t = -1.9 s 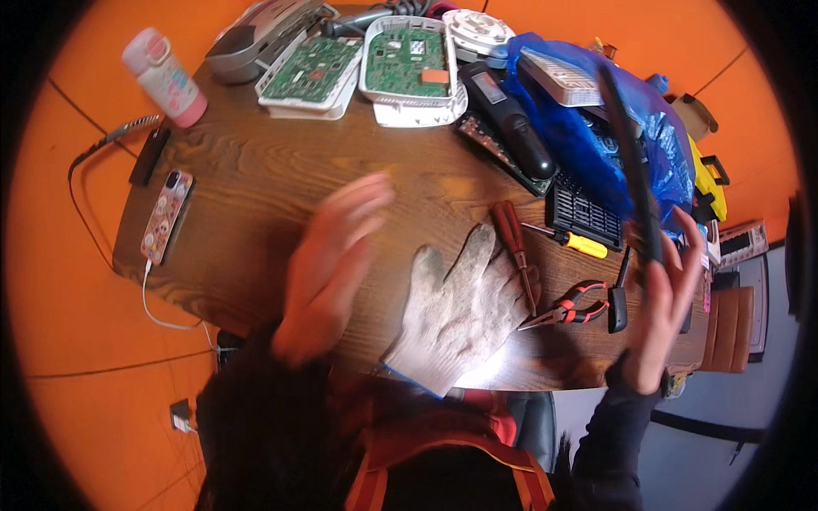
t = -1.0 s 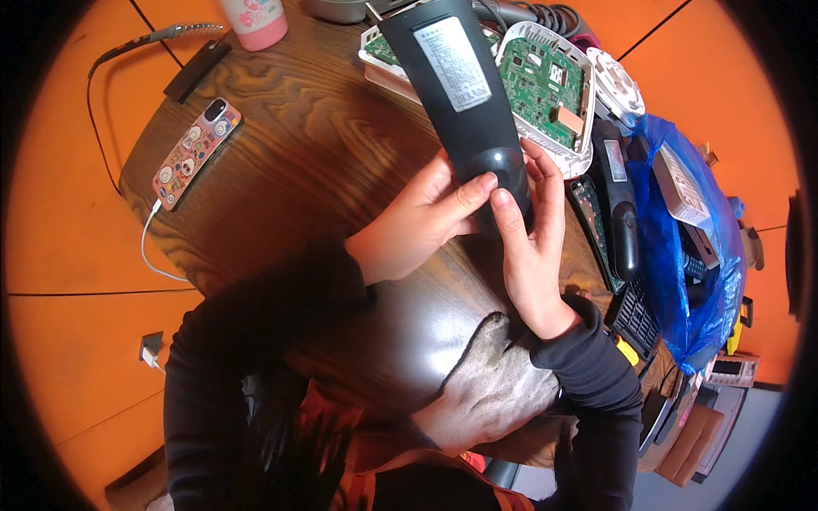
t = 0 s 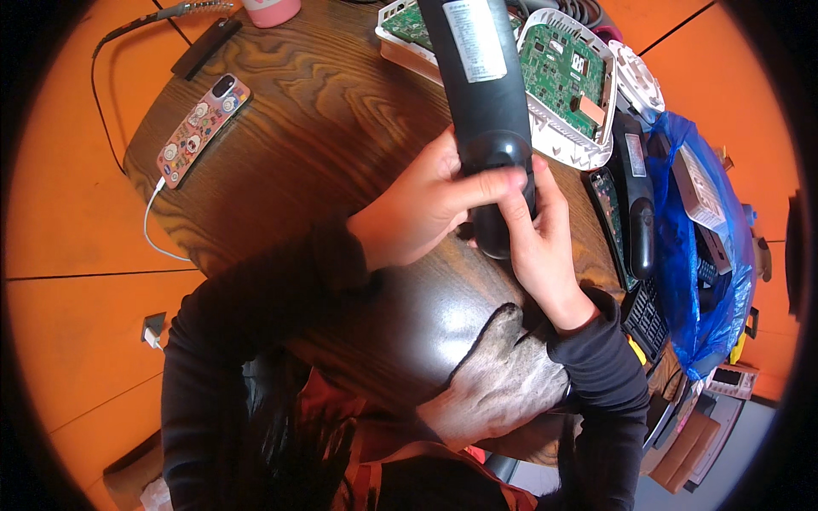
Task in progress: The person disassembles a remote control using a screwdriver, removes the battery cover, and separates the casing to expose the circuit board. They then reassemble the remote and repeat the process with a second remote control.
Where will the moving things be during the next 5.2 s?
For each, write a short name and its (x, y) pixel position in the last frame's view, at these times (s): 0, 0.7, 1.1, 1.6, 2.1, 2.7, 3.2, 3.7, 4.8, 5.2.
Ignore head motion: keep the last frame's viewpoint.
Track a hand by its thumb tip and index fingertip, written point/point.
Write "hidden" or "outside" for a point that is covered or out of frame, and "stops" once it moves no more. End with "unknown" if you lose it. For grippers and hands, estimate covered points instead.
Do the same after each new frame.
black remote control body with green circuit board: (487, 109) (401, 60) (451, 62) (493, 108) (495, 123) (502, 185) (497, 193) (492, 180) (486, 151) (465, 128)
black battery cover: (498, 185) (467, 224) (483, 235) stops
red-handled flathead screwdriver: (585, 333) (585, 333) (585, 333) (585, 333) (591, 315) (631, 342) (612, 339) (606, 334) (560, 328) (626, 334)
left hand: (511, 167)/(514, 147) (394, 48)/(443, 52) (420, 50)/(491, 67) (488, 122)/(513, 99) (516, 177)/(508, 120) (520, 202)/(544, 176) (521, 217)/(535, 190) (512, 194)/(530, 187) (507, 170)/(520, 168) (465, 101)/(499, 109)
right hand: (494, 182)/(496, 160) (483, 198)/(495, 163) (520, 182)/(528, 147) (608, 348)/(615, 330) (579, 316)/(614, 278) (660, 365)/(682, 327) (642, 371)/(679, 340) (629, 375)/(665, 352) (550, 361)/(577, 322) (615, 364)/(632, 331)

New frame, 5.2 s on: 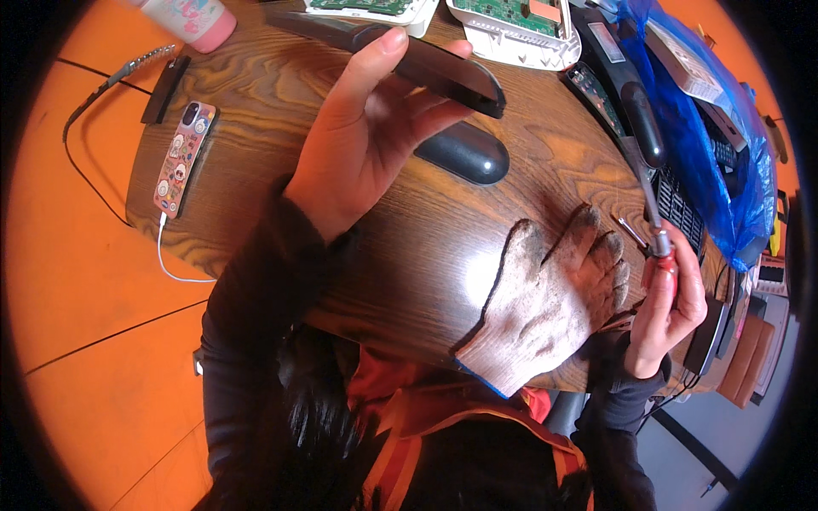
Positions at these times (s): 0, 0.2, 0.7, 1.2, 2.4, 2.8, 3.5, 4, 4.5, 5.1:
black remote control body with green circuit board: (403, 57) (467, 92) (507, 143) (473, 119) (435, 101) (430, 90) (461, 126) (475, 182) (471, 193) (490, 213)
red-handled flathead screwdriver: (656, 227) (639, 219) (644, 238) (642, 232) (611, 223) (572, 239) (586, 243) (617, 232) (591, 215) (571, 221)
left hand: (384, 31)/(435, 32) (486, 144)/(522, 78) (520, 169)/(528, 113) (481, 105)/(496, 99) (472, 109)/(463, 76) (477, 122)/(447, 69) (483, 170)/(482, 88) (475, 210)/(493, 131) (460, 211)/(475, 148) (482, 244)/(502, 167)
right hand: (652, 264)/(661, 222) (644, 271)/(618, 227) (568, 262)/(620, 234) (591, 253)/(616, 230) (617, 261)/(635, 222) (581, 279)/(599, 240) (609, 279)/(611, 240) (624, 277)/(646, 248) (608, 269)/(612, 236) (583, 275)/(595, 230)

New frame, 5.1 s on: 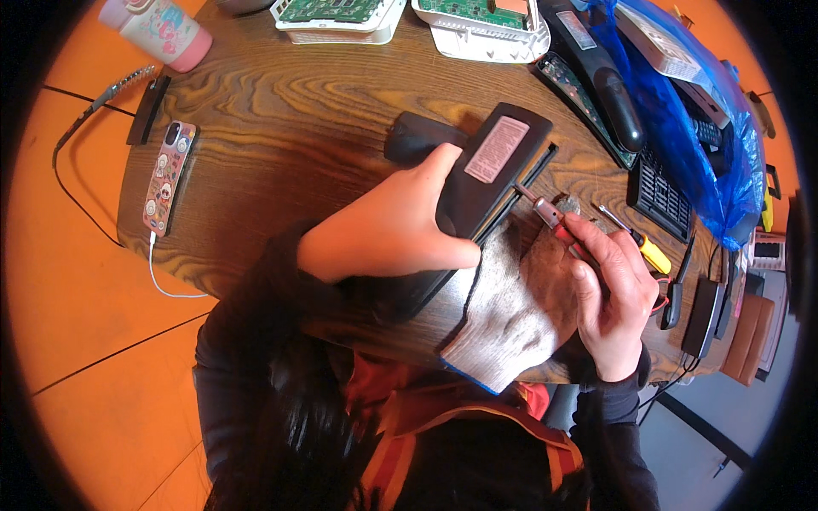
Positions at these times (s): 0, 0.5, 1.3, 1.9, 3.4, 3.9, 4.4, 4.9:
black remote control body with green circuit board: (465, 211) (452, 182) (466, 193) (460, 190) (502, 260) (415, 150) (448, 197) (443, 214)
remote front casing with rubber keypad: hidden (484, 184) (504, 193) (520, 191) (514, 177) (512, 188) (593, 181) (530, 190)
red-handled flathead screwdriver: (547, 212) (568, 182) (551, 194) stops
left hand: (459, 242)/(475, 164) (461, 198)/(464, 139) (495, 224)/(478, 151) (482, 183)/(499, 165) (519, 300)/(526, 278) (442, 137)/(441, 128) (459, 205)/(458, 132) (466, 212)/(470, 128)
right hand: (564, 266)/(572, 219) (593, 230)/(589, 194) (513, 279)/(523, 245) (527, 278)/(540, 242) (566, 270)/(592, 190) (496, 285)/(517, 251) (563, 261)/(586, 265) (516, 297)/(554, 306)

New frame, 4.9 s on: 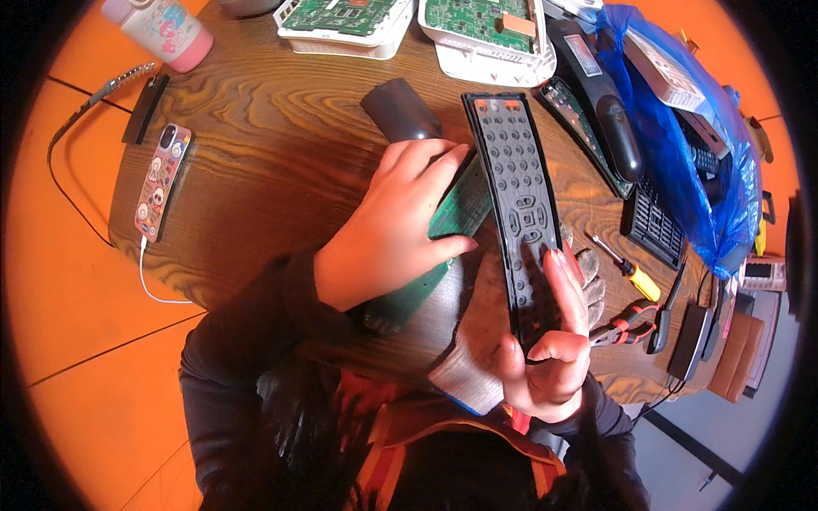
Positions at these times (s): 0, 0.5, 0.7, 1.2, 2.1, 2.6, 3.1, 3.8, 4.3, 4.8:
black remote control body with green circuit board: (437, 240) (429, 270) stops
remote front casing with rubber keypad: (527, 224) (489, 215) (489, 211) (491, 206) (484, 209) (481, 187) (494, 185) (490, 202) (523, 187) (498, 205)
left hand: (459, 237)/(469, 154) (440, 131)/(481, 142) (449, 140)/(478, 144) (425, 128)/(465, 120) (442, 143)/(454, 97) (462, 180)/(475, 133) (499, 225)/(523, 185) (454, 144)/(507, 144) (430, 122)/(465, 109) (421, 126)/(440, 104)
right hand: (505, 326)/(542, 337) (487, 343)/(503, 347) (490, 349)/(517, 317) (504, 348)/(571, 277) (499, 348)/(566, 272) (518, 322)/(550, 238) (568, 275)/(576, 244) (557, 293)/(573, 262) (593, 285)/(586, 254) (570, 291)/(583, 243)

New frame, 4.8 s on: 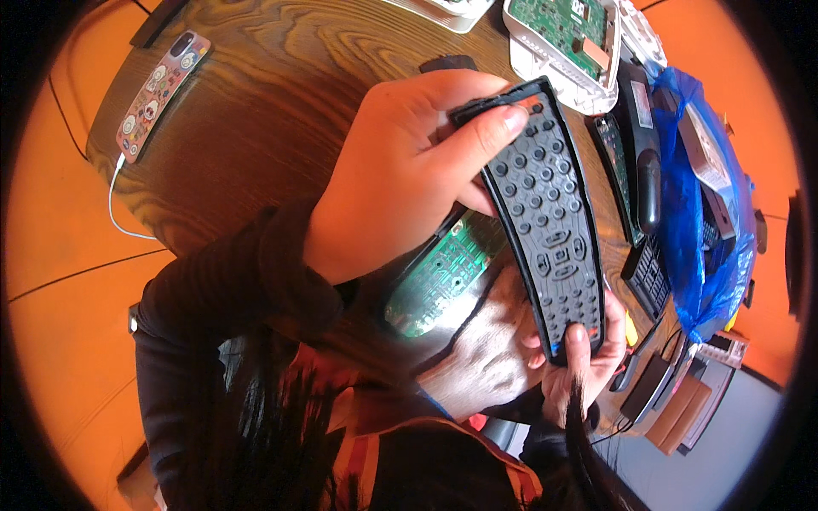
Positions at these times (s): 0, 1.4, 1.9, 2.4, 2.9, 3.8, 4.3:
black remote control body with green circuit board: (458, 255) (458, 255) (458, 255) (458, 255) (483, 226) (520, 180) (526, 188)
remote front casing with rubber keypad: (547, 224) (516, 222) (534, 218) (564, 268) (551, 257) (570, 260) (608, 267)
left hand: (512, 119)/(528, 102) (520, 205)/(534, 182) (528, 261)/(535, 168) (515, 260)/(526, 211) (472, 247)/(505, 154) (520, 184)/(529, 155) (532, 181)/(538, 169)
right hand: (579, 322)/(597, 279) (556, 323)/(559, 278) (546, 328)/(553, 287) (558, 314)/(573, 293) (555, 295)/(561, 283) (585, 298)/(588, 257) (624, 305)/(611, 263)

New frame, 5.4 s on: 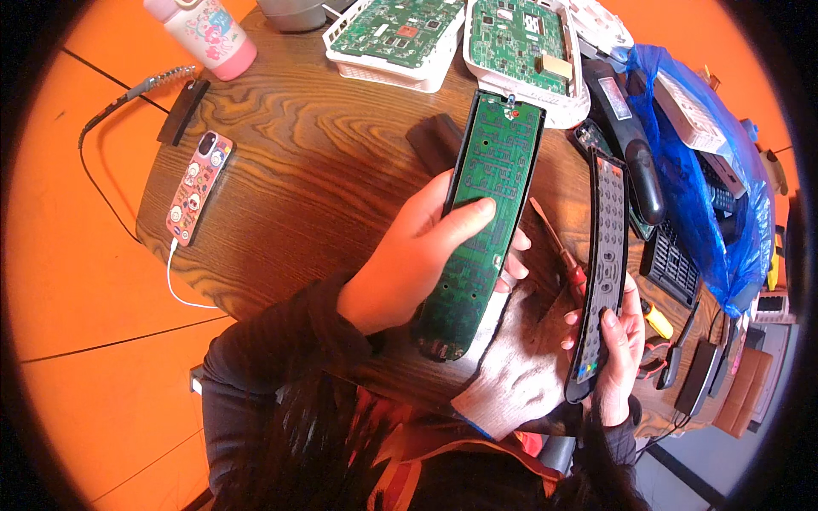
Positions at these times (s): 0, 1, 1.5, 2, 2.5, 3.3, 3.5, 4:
black remote control body with green circuit board: (483, 225) (486, 234) (497, 243) (502, 244) (502, 276) (481, 280) (480, 279) (495, 267)
remote front casing with rubber keypad: (603, 275) (615, 273) (628, 270) (608, 286) (620, 285) (607, 275) (606, 273) (596, 280)
left hand: (497, 210)/(505, 195) (502, 224)/(515, 168) (514, 254)/(521, 195) (509, 263)/(520, 200) (512, 255)/(537, 228) (516, 253)/(540, 222) (516, 254)/(542, 225) (524, 265)/(536, 205)
right hand: (609, 308)/(607, 267) (665, 298)/(611, 261) (662, 309)/(593, 274) (650, 338)/(590, 269) (659, 330)/(584, 281) (661, 296)/(586, 254) (656, 293)/(587, 251) (646, 304)/(584, 254)

